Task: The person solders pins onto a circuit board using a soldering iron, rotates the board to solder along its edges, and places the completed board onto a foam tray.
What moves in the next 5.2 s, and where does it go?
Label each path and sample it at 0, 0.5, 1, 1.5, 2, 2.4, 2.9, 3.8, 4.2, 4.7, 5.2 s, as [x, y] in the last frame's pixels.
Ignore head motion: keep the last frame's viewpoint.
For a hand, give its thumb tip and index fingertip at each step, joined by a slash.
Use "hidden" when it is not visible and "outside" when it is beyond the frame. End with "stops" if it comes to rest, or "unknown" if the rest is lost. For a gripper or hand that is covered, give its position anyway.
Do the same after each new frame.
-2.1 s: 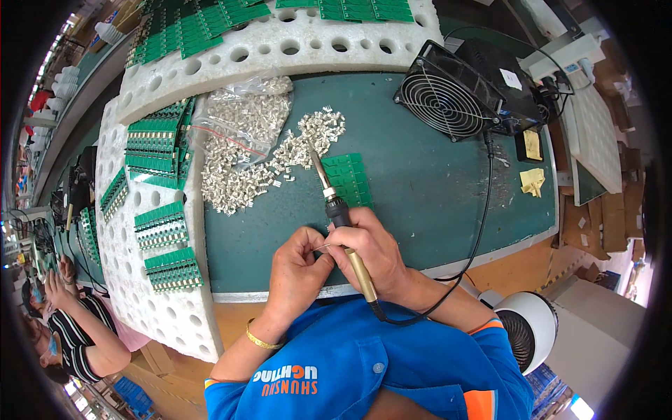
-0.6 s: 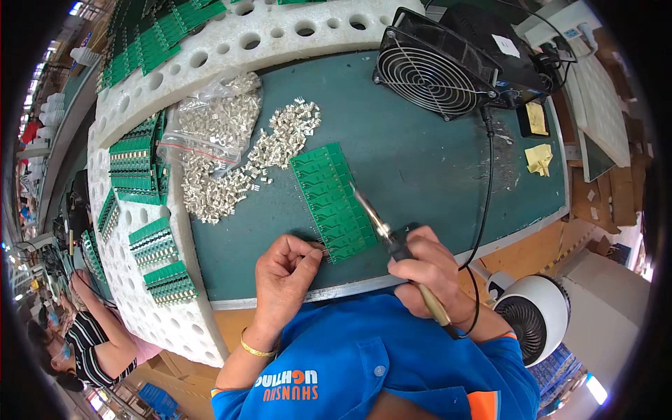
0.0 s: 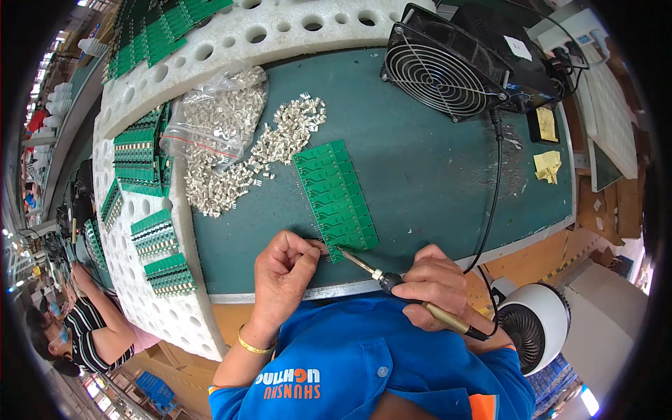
soldering iron with black and gold handle: [396, 285] [390, 283] [389, 284] [388, 283] [389, 284] [390, 288] [385, 294] [391, 290] [393, 284] stops
right hand: [397, 312]/[396, 290] [398, 319]/[392, 288] [395, 323]/[391, 290] [398, 328]/[392, 289] [400, 329]/[391, 289] [400, 333]/[392, 292] [383, 335]/[388, 298] [391, 328]/[394, 293] [395, 311]/[396, 288] [392, 307]/[393, 285] [391, 305]/[391, 287]

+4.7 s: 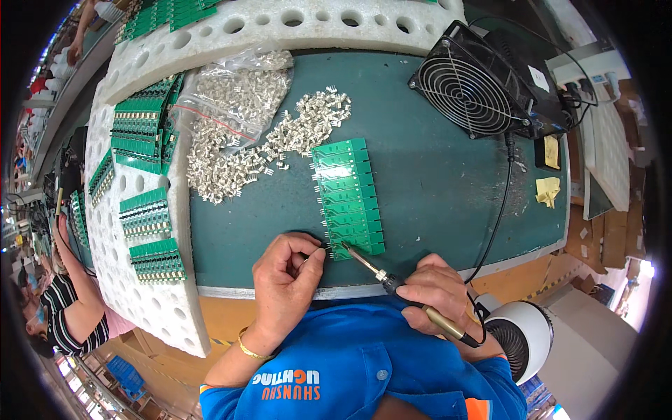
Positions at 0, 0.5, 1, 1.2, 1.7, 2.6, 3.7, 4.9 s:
soldering iron with black and gold handle: [398, 288] [394, 289] [400, 287] [399, 286] [399, 283] [401, 274] [418, 274] [400, 276]
right hand: [396, 313]/[400, 291] [395, 311]/[398, 292] [402, 301]/[402, 299] [403, 298]/[399, 299] [404, 296]/[400, 296] [408, 288]/[403, 285] [424, 288]/[422, 283] [409, 290]/[404, 287]

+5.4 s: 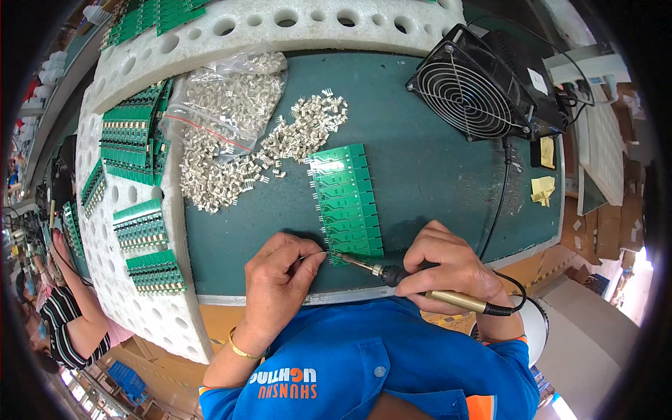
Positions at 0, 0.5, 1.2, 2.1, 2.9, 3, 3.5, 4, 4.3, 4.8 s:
soldering iron with black and gold handle: [399, 277] [399, 278] [414, 267] [386, 228] [405, 127] [405, 126] [394, 125] [397, 132] [397, 131] [402, 132]
green circuit board panel: [346, 203] [346, 203] [346, 203] [346, 205] [339, 113] [339, 111] [336, 121] [335, 120] [335, 120] [333, 126]
thin solder wire: [323, 253] [326, 253] [309, 249] [312, 231] [302, 156] [301, 154] [304, 161] [302, 163] [301, 166] [303, 173]
left hand: [319, 256]/[316, 253] [322, 257]/[320, 253] [305, 251]/[297, 252] [325, 230]/[330, 231] [304, 158]/[313, 167] [302, 155]/[312, 165] [304, 162]/[312, 166] [304, 165]/[313, 159] [303, 169]/[310, 157] [303, 175]/[307, 159]
right hand: [409, 291]/[405, 289] [408, 291]/[404, 289] [413, 282]/[415, 278] [371, 265]/[373, 248] [349, 174]/[377, 138] [347, 171]/[376, 136] [335, 180]/[372, 138] [347, 181]/[372, 144] [342, 178]/[373, 144] [337, 189]/[380, 148]

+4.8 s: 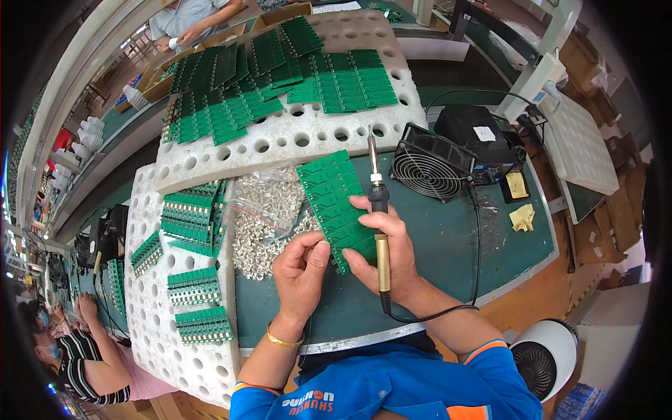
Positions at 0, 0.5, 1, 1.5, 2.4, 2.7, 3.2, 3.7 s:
soldering iron with black and gold handle: [380, 206] [387, 202] [375, 272] [395, 302] [404, 338] stops
green circuit board panel: [340, 210] [343, 217] [352, 283] [361, 292] stops
thin solder wire: [324, 243] [324, 248] [335, 307] [320, 323] [333, 321] [337, 321] stops
left hand: [325, 243]/[326, 234] [325, 251]/[327, 243] [336, 306]/[338, 298] [332, 323]/[327, 314] [329, 324]/[326, 321] [333, 324]/[330, 320] stops
right hand: [348, 250]/[366, 216] [359, 242]/[374, 214] [369, 299]/[365, 284] [386, 330]/[386, 314] [408, 350]/[403, 346] [407, 347]/[402, 346] [406, 345]/[400, 343] [406, 346]/[400, 340]

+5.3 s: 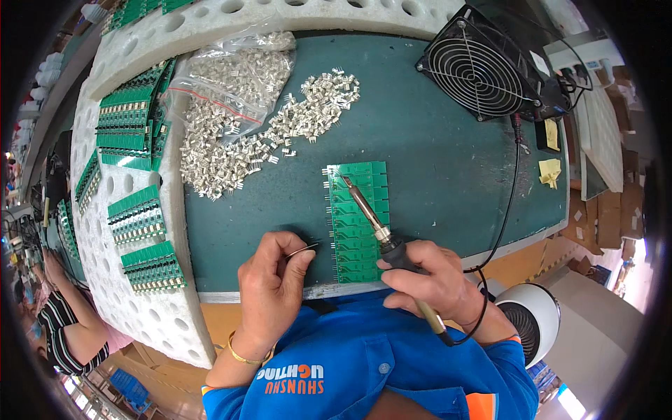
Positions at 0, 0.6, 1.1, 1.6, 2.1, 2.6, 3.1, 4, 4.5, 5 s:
soldering iron with black and gold handle: [397, 257] [398, 242] [439, 190] [435, 214] [430, 222] [428, 220] [425, 225] [422, 224] [421, 225] [434, 223]
green circuit board panel: [359, 223] [363, 223] [362, 153] [345, 133] [345, 141] [344, 139] stops
thin solder wire: [306, 248] [329, 240] [317, 168] [304, 154] [299, 155] stops
left hand: [303, 251]/[297, 251] [333, 241]/[336, 229] [326, 172]/[333, 162] [308, 158]/[313, 142] [300, 158]/[309, 143] stops
right hand: [385, 308]/[387, 277] [381, 290]/[387, 258] [418, 253]/[439, 209] [443, 236]/[444, 217] [437, 249]/[438, 210] [457, 253]/[434, 206] [443, 269]/[434, 213] [430, 261]/[434, 216] [429, 255]/[435, 217] [449, 250]/[447, 213]

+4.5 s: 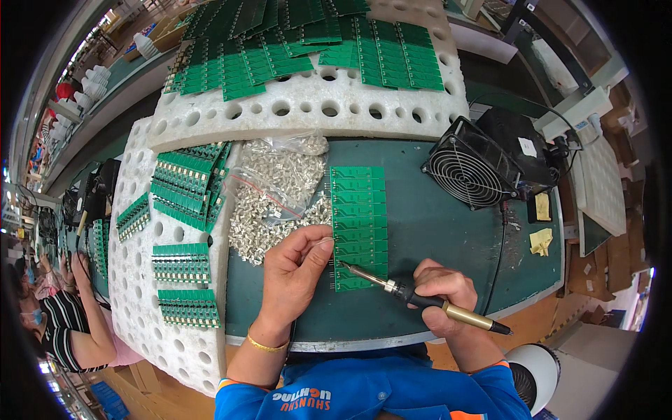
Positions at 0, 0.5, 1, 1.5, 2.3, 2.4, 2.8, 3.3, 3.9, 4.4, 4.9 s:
soldering iron with black and gold handle: [413, 296] [422, 294] [423, 288] [413, 223] [409, 216] [409, 216] [407, 214] [404, 215] [399, 215] [391, 221] [402, 219]
thin solder wire: [328, 239] [325, 238] [329, 240] [344, 247] [343, 246] [342, 246] [341, 245] stops
left hand: [328, 242]/[335, 230] [326, 242]/[333, 230] [330, 244]/[336, 231] [346, 250]/[350, 235] [342, 249]/[346, 234] stops
right hand: [417, 317]/[424, 290] [431, 314]/[433, 287] [431, 318]/[427, 288] [378, 268]/[396, 235] [370, 261]/[396, 222] [373, 261]/[397, 223] [372, 260]/[394, 223] [370, 262]/[392, 224] [367, 263]/[387, 226] [365, 267]/[378, 234] [377, 259]/[387, 234]

